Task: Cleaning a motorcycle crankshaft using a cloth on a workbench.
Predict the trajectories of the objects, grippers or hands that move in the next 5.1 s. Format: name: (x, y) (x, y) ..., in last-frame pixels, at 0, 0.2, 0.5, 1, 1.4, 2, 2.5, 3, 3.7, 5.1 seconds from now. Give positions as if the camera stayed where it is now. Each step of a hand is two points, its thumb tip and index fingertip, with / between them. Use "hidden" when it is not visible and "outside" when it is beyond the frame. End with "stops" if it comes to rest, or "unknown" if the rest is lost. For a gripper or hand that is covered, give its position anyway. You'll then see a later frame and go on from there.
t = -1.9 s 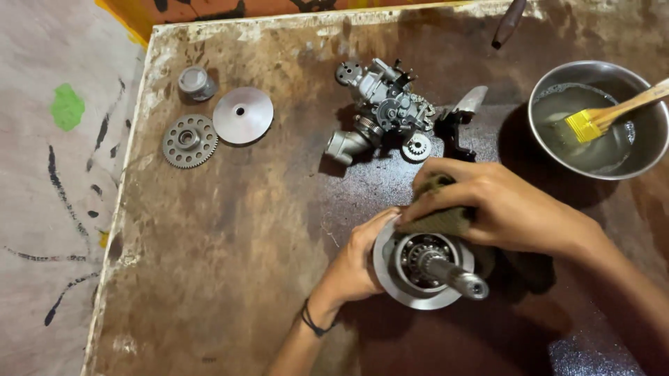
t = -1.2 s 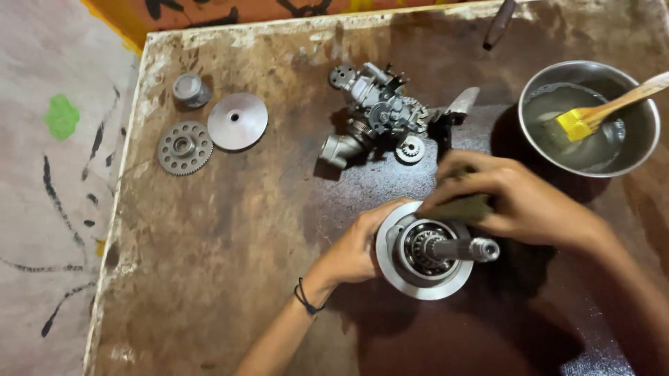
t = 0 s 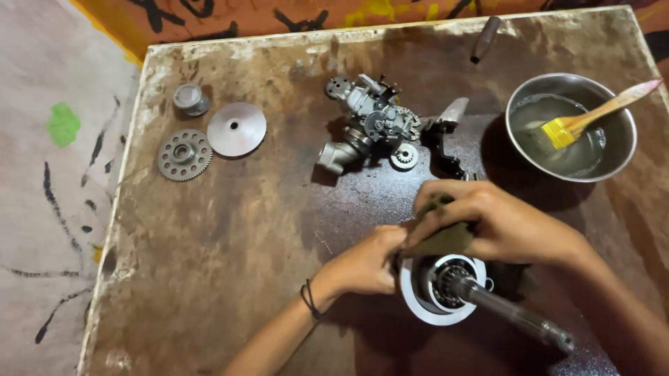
steel crankshaft with connecting rod: (447, 284) (437, 282) (446, 279) (411, 250) (412, 234) (399, 233) (407, 230) (407, 227) (405, 239) (399, 240)
olive green cloth: (439, 232) (450, 227) (429, 226) (484, 239) (472, 281) (481, 275) (451, 294) (446, 280) (460, 278) (458, 284)
left hand: (421, 286)/(427, 251) (416, 285)/(421, 248) (414, 283)/(421, 248) (405, 269)/(412, 218) (407, 256)/(404, 203) (396, 244)/(390, 202) (400, 243)/(395, 202) (414, 242)/(394, 200) (412, 250)/(379, 210) (407, 248)/(381, 208)
right hand: (439, 252)/(413, 238) (449, 249)/(422, 235) (424, 243)/(404, 227) (473, 263)/(448, 232) (454, 275)/(452, 252) (459, 272)/(462, 239) (450, 290)/(439, 258) (437, 276)/(451, 256) (432, 291)/(451, 272) (450, 281)/(445, 250)

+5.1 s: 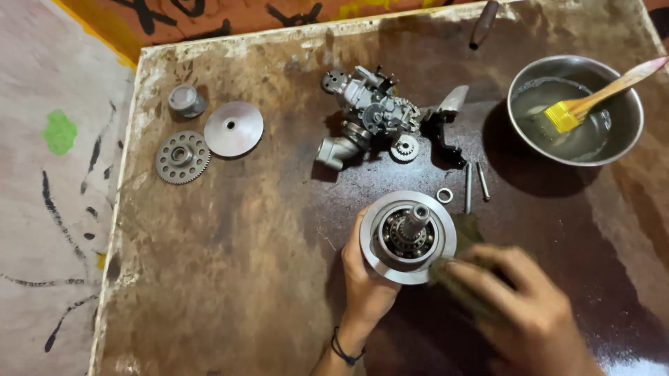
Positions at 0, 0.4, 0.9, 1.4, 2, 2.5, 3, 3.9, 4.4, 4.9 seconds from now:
steel crankshaft with connecting rod: (409, 236) (414, 242) (415, 261) (421, 261) (387, 254) (410, 253) (414, 248) (424, 251) (420, 250) (417, 259)
olive green cloth: (470, 280) (484, 269) (475, 288) (482, 299) (469, 279) (477, 281) (482, 293) (488, 297) (502, 265) (488, 259)
left hand: (417, 243)/(390, 203) (411, 246)/(394, 206) (419, 264)/(399, 212) (420, 263)/(398, 218) (395, 256)/(368, 223) (426, 262)/(385, 220) (422, 265)/(385, 222) (433, 260)/(389, 219) (425, 262)/(391, 216) (419, 269)/(416, 215)
right hand: (462, 277)/(457, 245) (473, 273)/(459, 246) (479, 280)/(461, 244) (467, 282)/(465, 258) (479, 294)/(477, 263) (456, 298)/(452, 270) (449, 309)/(455, 290) (452, 307)/(466, 292) (472, 275)/(480, 250) (483, 257)/(461, 226)

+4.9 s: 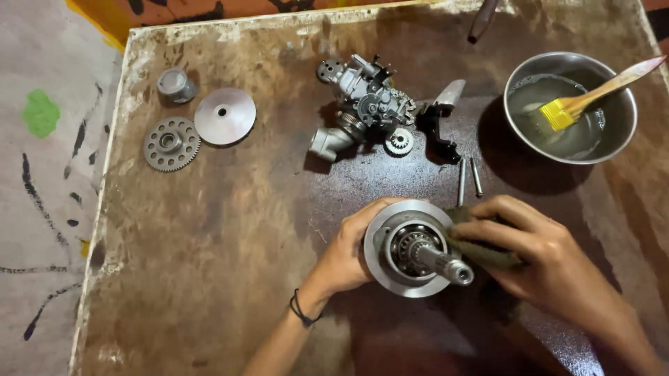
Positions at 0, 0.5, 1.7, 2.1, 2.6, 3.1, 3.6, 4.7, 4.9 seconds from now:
steel crankshaft with connecting rod: (414, 249) (423, 236) (426, 231) (422, 221) (429, 221) (427, 252) (428, 264) (419, 256) (412, 256)
olive green cloth: (485, 251) (476, 216) (499, 230) (505, 296) (488, 214) (548, 291) (479, 254) (442, 278) (444, 269)
left hand: (415, 260)/(415, 204) (413, 257)/(415, 196) (413, 250)/(421, 196) (418, 242)/(412, 189) (411, 258)/(409, 188) (505, 235)/(514, 140) (474, 163)/(492, 176) (465, 178)/(484, 219) (491, 167)/(495, 224)
right hand: (480, 249)/(461, 217) (464, 229)/(438, 199) (467, 244)/(454, 216) (471, 298)/(476, 267) (444, 202)/(453, 189) (435, 213)/(442, 182) (459, 264)/(461, 220) (403, 286)/(435, 221) (399, 281)/(438, 229)

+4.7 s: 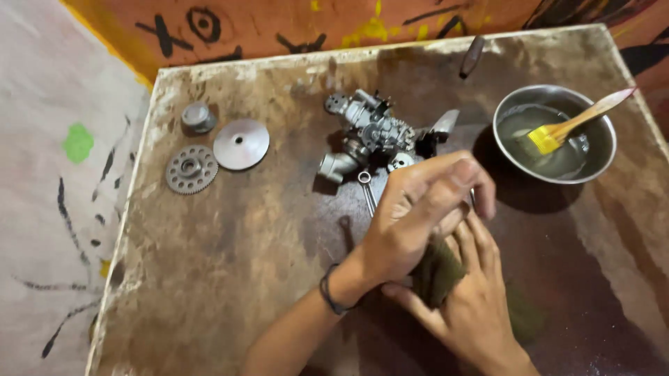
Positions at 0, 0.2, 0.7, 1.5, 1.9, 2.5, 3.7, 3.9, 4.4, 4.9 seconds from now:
steel crankshaft with connecting rod: (418, 245) (412, 246) (404, 222) (411, 248) (404, 232) (401, 236) (407, 243) (397, 238) (392, 241) (407, 235)
olive green cloth: (441, 272) (443, 263) (464, 234) (491, 269) (456, 291) (454, 296) (500, 262) (456, 301) (446, 302) (458, 292)
left hand: (452, 165)/(472, 205) (473, 155)/(482, 208) (427, 149)/(435, 205) (452, 171)/(417, 237) (466, 186)/(427, 254) (459, 189)/(422, 255) (457, 195)/(419, 262) (450, 191)/(415, 253) (433, 186)/(400, 249) (432, 186)/(404, 241)
right hand: (405, 280)/(433, 219) (402, 277)/(436, 226) (459, 247)/(457, 206) (469, 283)/(457, 245) (459, 303)/(447, 258) (450, 301)/(442, 261) (479, 263)/(472, 227) (460, 313)/(445, 278) (446, 305)/(434, 273) (439, 304)/(435, 275)

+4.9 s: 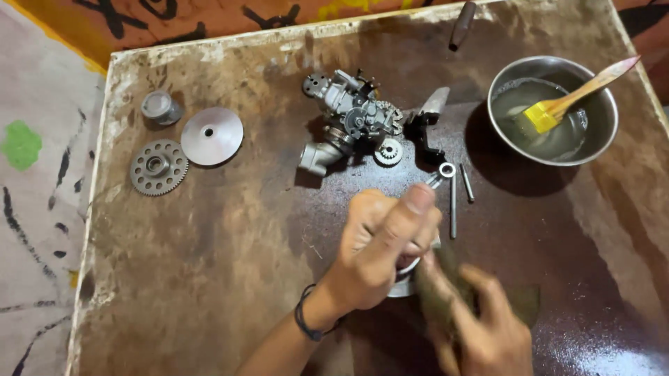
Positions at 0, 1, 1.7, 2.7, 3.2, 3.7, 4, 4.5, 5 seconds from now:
steel crankshaft with connecting rod: (401, 255) (413, 244) (441, 266) (438, 254) (430, 259) (423, 265) (415, 249) stops
olive green cloth: (455, 298) (451, 240) (486, 227) (471, 220) (464, 257) (506, 238) (447, 253) (441, 281) (431, 296)
left hand: (426, 202)/(398, 259) (412, 210)/(415, 132) (445, 320)/(454, 207) (509, 349)/(461, 175) (501, 234)/(518, 212) (423, 171)/(435, 239) (411, 187)/(408, 213) (410, 184)/(405, 198) (405, 183)/(401, 212)
right hand: (436, 310)/(431, 281) (404, 282)/(428, 219) (437, 216)/(443, 229) (429, 229)/(438, 200) (431, 264)/(452, 218) (525, 214)/(541, 191) (439, 289)/(442, 248) (451, 285)/(450, 257) (443, 284)/(439, 259)

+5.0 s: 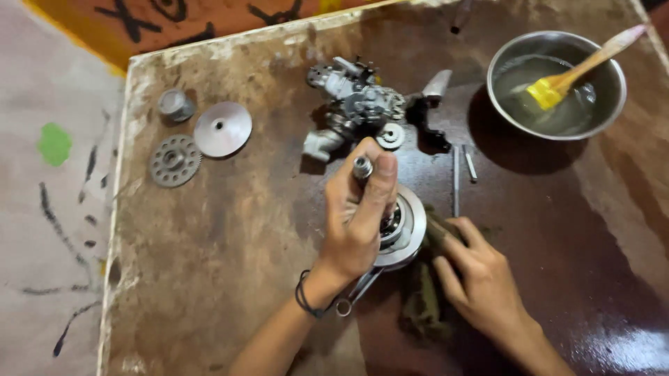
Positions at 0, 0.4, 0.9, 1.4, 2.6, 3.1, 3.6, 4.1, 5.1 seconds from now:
steel crankshaft with connecting rod: (389, 226) (395, 236) (385, 226) (373, 226) (394, 240) (398, 236) (398, 236) (392, 224) (405, 235)
olive green cloth: (429, 277) (443, 277) (438, 279) (439, 277) (448, 287) (448, 302) (432, 304) (445, 285) (447, 298)
left hand: (380, 160)/(381, 190) (398, 167)/(385, 219) (383, 149)/(381, 199) (347, 157)/(354, 207) (422, 189)/(398, 235) (453, 180)/(435, 216) (441, 168)/(417, 217) (406, 134)/(404, 180) (458, 193)/(455, 200)
right hand: (441, 265)/(437, 240) (442, 282)/(433, 251) (417, 305)/(414, 270) (429, 298)/(424, 261) (452, 308)/(434, 270) (466, 310)/(454, 280) (448, 282)/(446, 256) (387, 334)/(384, 303) (454, 323)/(432, 277)

